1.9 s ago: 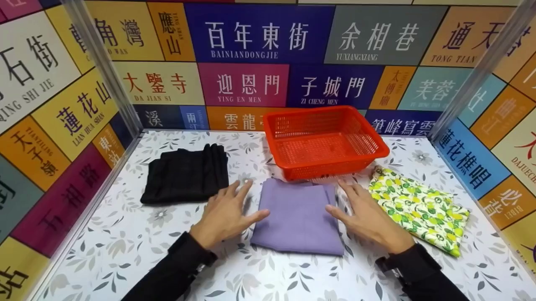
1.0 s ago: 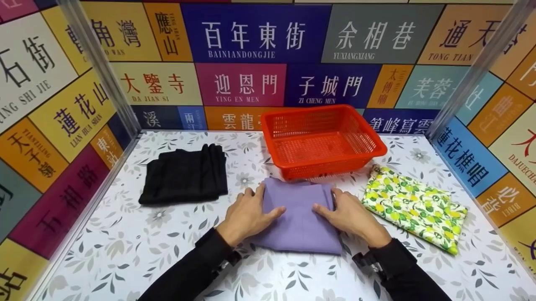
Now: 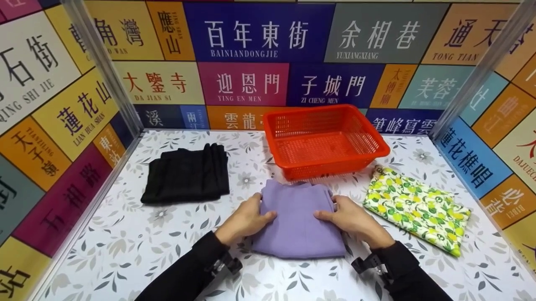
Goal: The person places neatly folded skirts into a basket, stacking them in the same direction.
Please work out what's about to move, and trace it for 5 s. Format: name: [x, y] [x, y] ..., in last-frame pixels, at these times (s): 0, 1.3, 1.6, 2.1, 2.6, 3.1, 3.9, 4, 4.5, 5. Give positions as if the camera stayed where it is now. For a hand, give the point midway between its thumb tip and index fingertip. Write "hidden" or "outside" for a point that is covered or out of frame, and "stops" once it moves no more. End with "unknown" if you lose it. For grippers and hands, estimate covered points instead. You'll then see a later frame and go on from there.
folded purple skirt: [297, 220] [314, 189] [316, 154] [315, 124] [312, 129] [313, 145] stops
left hand: [276, 202] [289, 167] [291, 135] [292, 111] [292, 117] [295, 125] [289, 145] [289, 149] [291, 168] [308, 182]
right hand: [325, 204] [339, 169] [342, 137] [337, 107] [335, 114] [339, 120] [349, 138] [354, 140] [378, 161] [382, 183]

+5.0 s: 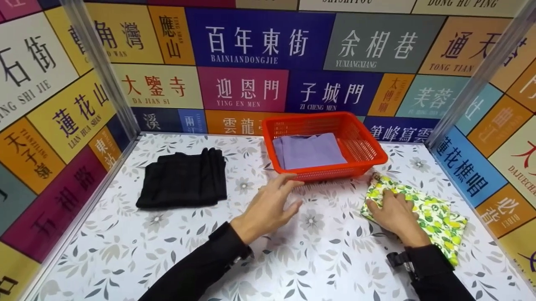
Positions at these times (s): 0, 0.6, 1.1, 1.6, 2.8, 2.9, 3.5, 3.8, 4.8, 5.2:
folded lemon-print skirt: [416, 218] [398, 218] [365, 216] [339, 220] [297, 224] [294, 224] [290, 224] [290, 224] [296, 223] [302, 219]
left hand: [307, 189] [326, 200] [326, 206] [321, 217] [275, 223] [273, 223] [258, 216] [259, 217] [267, 209] [274, 204]
right hand: [380, 191] [360, 198] [335, 209] [321, 218] [338, 206] [338, 207] [330, 212] [328, 212] [324, 211] [331, 205]

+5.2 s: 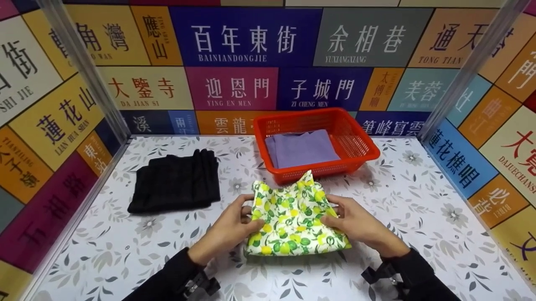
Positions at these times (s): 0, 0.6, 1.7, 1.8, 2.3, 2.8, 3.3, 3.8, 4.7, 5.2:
folded lemon-print skirt: [295, 218] [302, 204] [307, 146] [307, 143] [304, 139] [303, 147] stops
left hand: [266, 204] [270, 190] [280, 133] [282, 131] [286, 129] [285, 138] [271, 144] [238, 154] [183, 167] [185, 172]
right hand: [324, 202] [334, 187] [335, 132] [335, 130] [332, 125] [334, 134] [327, 143] [324, 158] [302, 173] [288, 181]

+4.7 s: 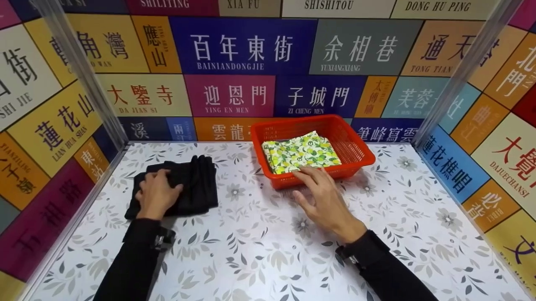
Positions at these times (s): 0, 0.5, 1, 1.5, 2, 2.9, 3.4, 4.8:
folded black skirt: [173, 188] [178, 191] [197, 200] [213, 209] [233, 219] [260, 226] [274, 228] [282, 230]
left hand: [181, 173] [183, 178] [202, 186] [217, 194] [235, 204] [246, 211] [244, 212] [260, 218]
right hand: [299, 178] [285, 186] [270, 197] [254, 208] [255, 220] [288, 225] [303, 224] [313, 213]

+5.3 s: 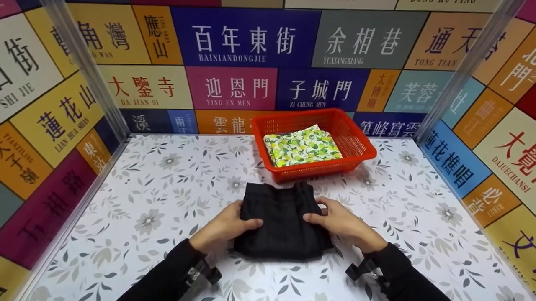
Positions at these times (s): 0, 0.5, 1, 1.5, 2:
folded black skirt: [282, 222] [281, 220] [286, 213] [294, 201] [297, 170]
left hand: [262, 211] [264, 207] [269, 201] [274, 187] [277, 160]
right hand: [310, 206] [308, 205] [317, 199] [328, 185] [331, 156]

